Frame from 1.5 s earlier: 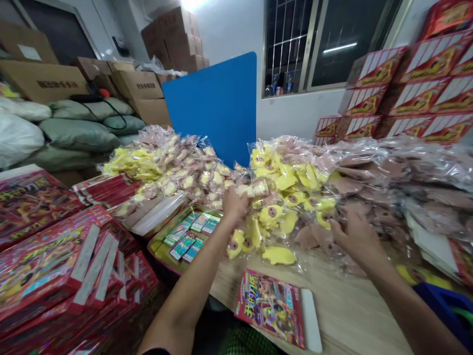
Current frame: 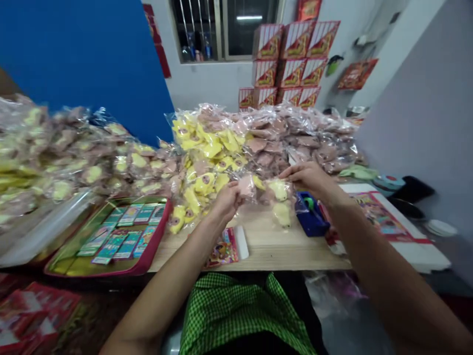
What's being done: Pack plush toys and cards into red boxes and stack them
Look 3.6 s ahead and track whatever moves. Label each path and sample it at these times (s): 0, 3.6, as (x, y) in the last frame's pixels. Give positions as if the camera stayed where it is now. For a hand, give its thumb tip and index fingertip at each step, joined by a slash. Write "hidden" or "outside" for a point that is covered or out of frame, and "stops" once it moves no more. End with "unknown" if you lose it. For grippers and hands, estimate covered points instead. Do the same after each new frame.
bagged pink and cream plush toy: (266, 194) (269, 296)
left hand: (243, 192)/(240, 184) (278, 302)/(258, 265)
right hand: (285, 179)/(278, 177) (293, 333)/(286, 286)

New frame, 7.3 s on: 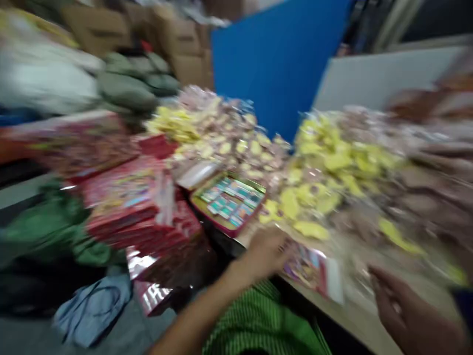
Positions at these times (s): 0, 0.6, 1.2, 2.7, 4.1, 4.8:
small red printed box: (309, 266) (320, 268) (320, 264) (336, 272) (330, 294) (330, 294)
bagged pink and cream plush toy: (362, 276) (377, 273) (419, 271) (380, 282) hidden hidden
left hand: (295, 255)/(295, 254) (321, 293)/(328, 256) (318, 286)/(327, 247) (333, 292)/(351, 251) (296, 226)/(289, 216) (226, 209)/(217, 200)
right hand: (368, 277)/(360, 264) (385, 301)/(370, 269) (456, 290)/(445, 264) (397, 275)/(388, 283) (359, 242)/(343, 234) (251, 207)/(255, 203)

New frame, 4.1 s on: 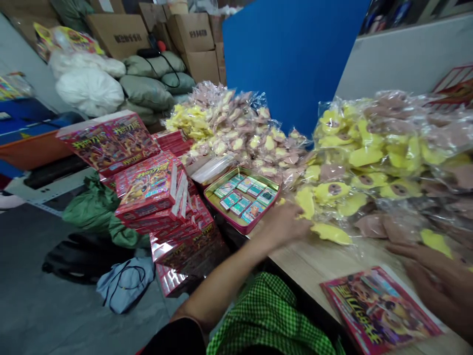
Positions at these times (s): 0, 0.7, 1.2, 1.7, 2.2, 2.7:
purple-bordered teal card: hidden hidden hidden hidden (268, 209) (269, 234)
left hand: (307, 227)/(300, 216) (234, 205)/(226, 196) (233, 200)/(227, 195) (232, 199)/(227, 193) (260, 208)/(260, 193) (268, 262)/(274, 241)
right hand: (383, 251)/(364, 240) (261, 205)/(265, 201) (258, 203)/(263, 198) (259, 196)/(263, 192) (316, 259)/(305, 250) (312, 282)/(304, 261)

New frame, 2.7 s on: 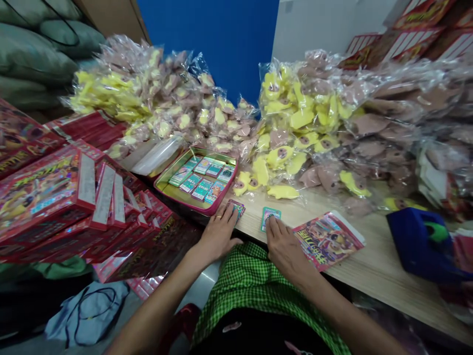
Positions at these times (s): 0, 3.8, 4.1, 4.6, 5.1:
small red printed box: (327, 240) (373, 235) (353, 235) (366, 242) (370, 245)
left hand: (237, 234)/(240, 214) (353, 231)/(344, 200) (337, 223)/(335, 221) (358, 239)/(350, 229) (355, 237)/(371, 237)

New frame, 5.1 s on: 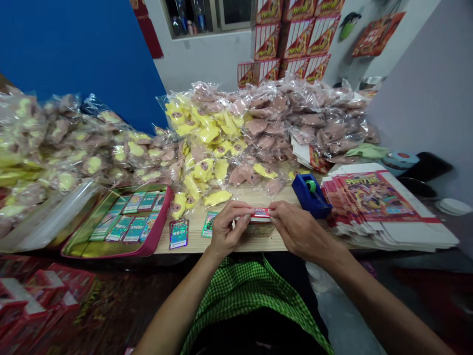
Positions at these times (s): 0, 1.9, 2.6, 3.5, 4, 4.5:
right hand: (274, 219)/(271, 224) (300, 196)/(302, 188) (308, 197)/(313, 200) (260, 217)/(269, 191) (260, 221)/(273, 195) (266, 221)/(275, 195)

